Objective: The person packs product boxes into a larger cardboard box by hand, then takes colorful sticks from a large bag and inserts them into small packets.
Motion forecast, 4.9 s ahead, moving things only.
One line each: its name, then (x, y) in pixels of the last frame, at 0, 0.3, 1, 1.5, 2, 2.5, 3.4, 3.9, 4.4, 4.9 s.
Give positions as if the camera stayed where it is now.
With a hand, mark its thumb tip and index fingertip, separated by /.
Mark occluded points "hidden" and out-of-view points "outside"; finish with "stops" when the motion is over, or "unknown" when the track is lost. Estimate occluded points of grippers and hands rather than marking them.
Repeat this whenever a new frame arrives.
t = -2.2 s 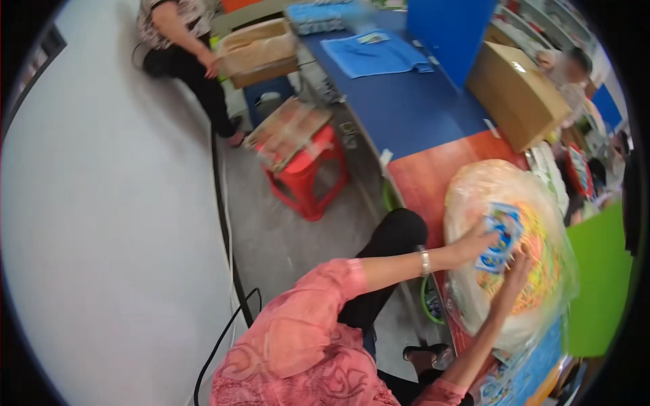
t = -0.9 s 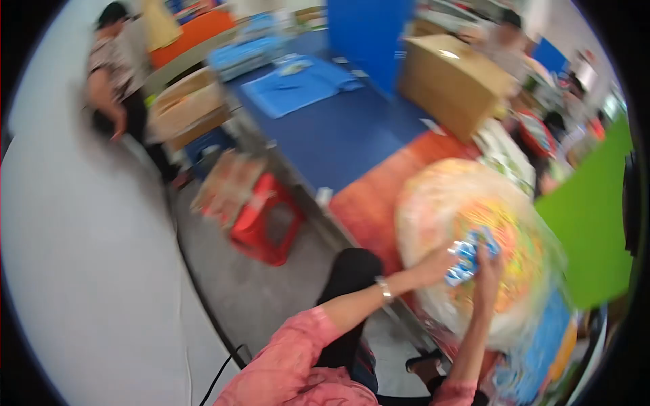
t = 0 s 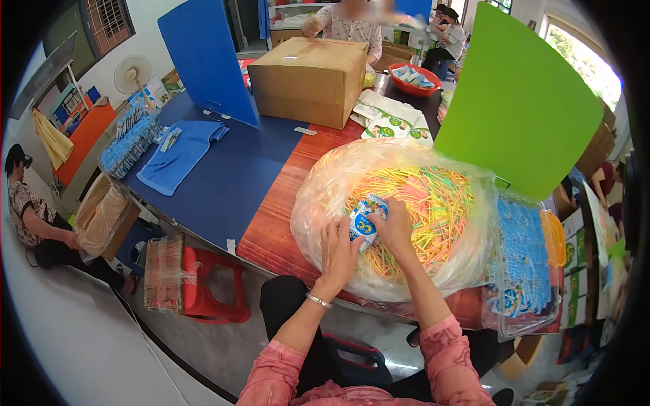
single blue and white packet: hidden hidden (383, 218) (389, 253) (401, 271) (401, 280) (403, 278) (402, 278) (378, 256) (379, 254)
left hand: (360, 239)/(348, 218) (361, 240)/(349, 218) (361, 240)/(349, 218) (383, 245)/(380, 227) (395, 262)/(393, 263) (404, 279)/(404, 271) (396, 283)/(392, 275) (396, 276)/(394, 270) (371, 253)/(368, 253) (372, 252)/(369, 254)
right hand: (371, 217)/(383, 205) (377, 221)/(386, 201) (393, 204)/(395, 203) (408, 235)/(411, 238) (414, 272)/(414, 267) (411, 278)/(414, 272) (412, 275)/(412, 274) (414, 281)/(417, 274) stops

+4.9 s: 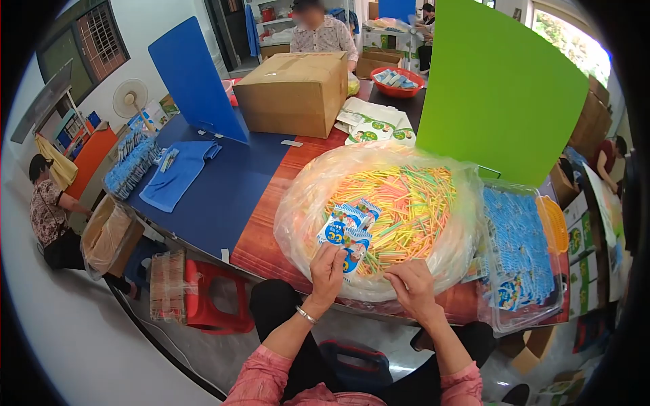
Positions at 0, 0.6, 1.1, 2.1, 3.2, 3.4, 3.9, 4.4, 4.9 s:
single blue and white packet: (352, 252) (353, 252) (357, 254) (365, 256) (369, 260) (373, 266) (378, 273) (339, 246) (338, 236)
left hand: (345, 250)/(343, 252) (346, 250)/(344, 252) (350, 251)/(348, 253) (356, 255)/(352, 257) (362, 259)/(358, 257) (367, 264)/(363, 261) (373, 272)/(371, 266) (334, 241)/(334, 244) (332, 237)/(324, 226)
right hand: (388, 276)/(390, 272) (386, 278)/(389, 274) (385, 278)/(388, 275) (389, 273)/(389, 270) (389, 272)/(390, 266) (392, 269)/(396, 256) (390, 272)/(393, 263) (395, 240)/(394, 237) (375, 237)/(376, 235)

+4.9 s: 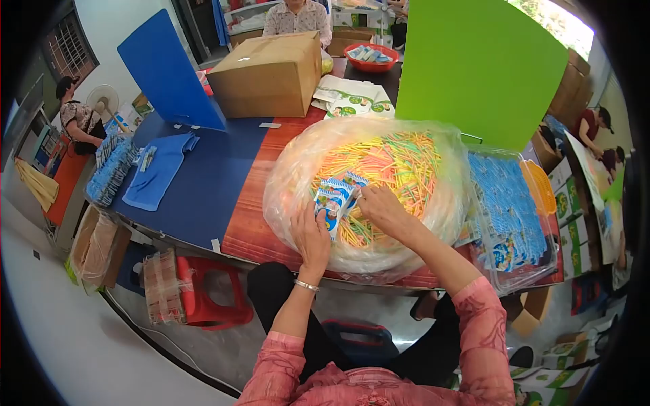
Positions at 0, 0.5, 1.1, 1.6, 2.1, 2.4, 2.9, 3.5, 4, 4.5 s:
left hand: (323, 212)/(313, 202) (315, 209)/(306, 196) (283, 288)/(280, 276) (277, 350)/(277, 348) (300, 385)/(300, 383) (294, 344)/(294, 340) (319, 312)/(314, 304) (344, 300)/(341, 293) (309, 283)/(308, 278) (254, 324)/(243, 323)
right hand: (366, 207)/(366, 205) (356, 204)/(360, 203) (496, 307)/(499, 307) (457, 359)/(460, 357) (414, 396)/(418, 397) (434, 371)/(437, 368) (465, 342)/(466, 341) (441, 368)/(440, 370) (378, 377)/(379, 377) (390, 330)/(391, 331)

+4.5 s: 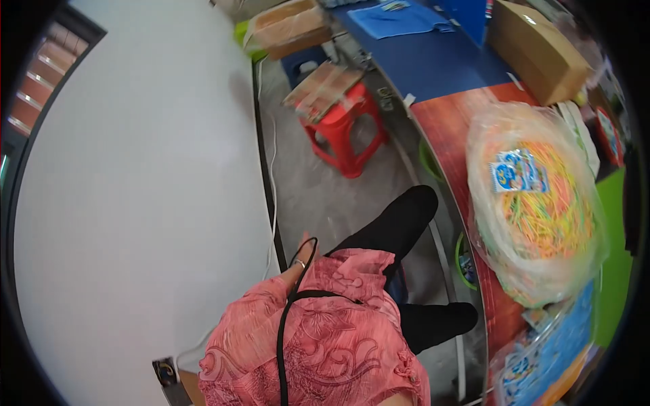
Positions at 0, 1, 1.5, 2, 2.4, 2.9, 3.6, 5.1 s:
green and white carton filled with product boxes: (189, 389) (189, 389) (189, 389) (189, 389) (189, 389) (189, 389) (260, 385) (244, 357)
blue plastic stool with red trim: (397, 286) (397, 286) (341, 267) (358, 292) (377, 314) (367, 338) stops
left hand: (321, 238)/(313, 228) (303, 297)/(289, 301) (316, 269)/(311, 282) (338, 268)/(328, 290) (353, 307)/(343, 322) (362, 371)/(362, 375) (341, 390)/(332, 393) (319, 367)/(310, 366)
right hand: (412, 339)/(411, 340) (462, 301)/(462, 304) (404, 241)/(405, 240) (401, 270)/(398, 276) (414, 270)/(412, 275) (327, 176)/(328, 181) (282, 316)/(288, 306) (296, 288)/(302, 283)

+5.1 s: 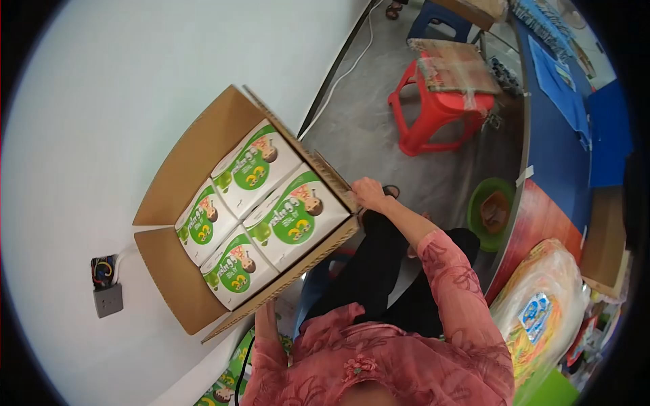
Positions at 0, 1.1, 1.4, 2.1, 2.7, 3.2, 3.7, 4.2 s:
green and white carton filled with product boxes: (252, 215) (360, 126) (358, 127) (366, 130) (401, 125) stops
blue plastic stool with red trim: (320, 282) (320, 282) (320, 282) (320, 282) (320, 282) (320, 282) (312, 265) hidden
left hand: (285, 272)/(275, 263) (293, 159)/(306, 160) (290, 152)/(302, 154) (325, 174)/(333, 173) (332, 156)/(337, 158) (342, 179)/(340, 164) (351, 239)/(349, 239) (320, 273)/(322, 277)
right hand: (349, 192)/(357, 192) (415, 200)/(419, 193) (410, 212)/(413, 205) (427, 217)/(431, 210) (429, 213)/(432, 207) (440, 205)/(442, 198) (439, 322)/(444, 319) (403, 331)/(407, 329)

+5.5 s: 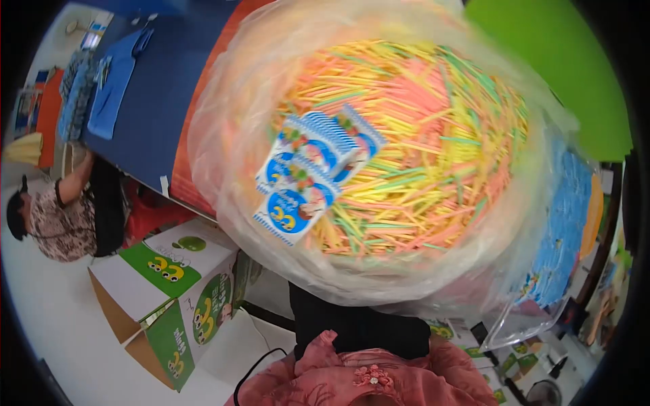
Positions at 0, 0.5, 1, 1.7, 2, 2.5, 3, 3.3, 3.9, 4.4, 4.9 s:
single blue and white packet: (296, 201) (296, 201) (296, 201) (296, 201) (296, 201) (294, 203) (372, 330) (332, 287) (295, 273) (342, 304) (323, 351)
blue plastic stool with red trim: hidden (353, 280) (353, 304) stops
bunch of colorful sticks: hidden hidden hidden hidden hidden hidden hidden hidden hidden (419, 238) (404, 226)
left hand: (305, 320)/(309, 321) (284, 285)/(283, 285) outside outside (303, 225)/(260, 193) (295, 197)/(278, 174) (368, 307)/(370, 297) (319, 273)/(319, 263) (283, 247)/(294, 248) (337, 249)/(318, 230) (404, 216)/(409, 226)
right hand: (420, 299)/(413, 302) (407, 319)/(403, 319) (423, 305)/(421, 305) (410, 308)/(406, 307) (441, 328)/(439, 323) (446, 386)/(452, 380) (392, 317)/(402, 305) (387, 254)/(396, 250) (359, 207)/(362, 201) (414, 233)/(427, 244) (389, 246)/(381, 241)

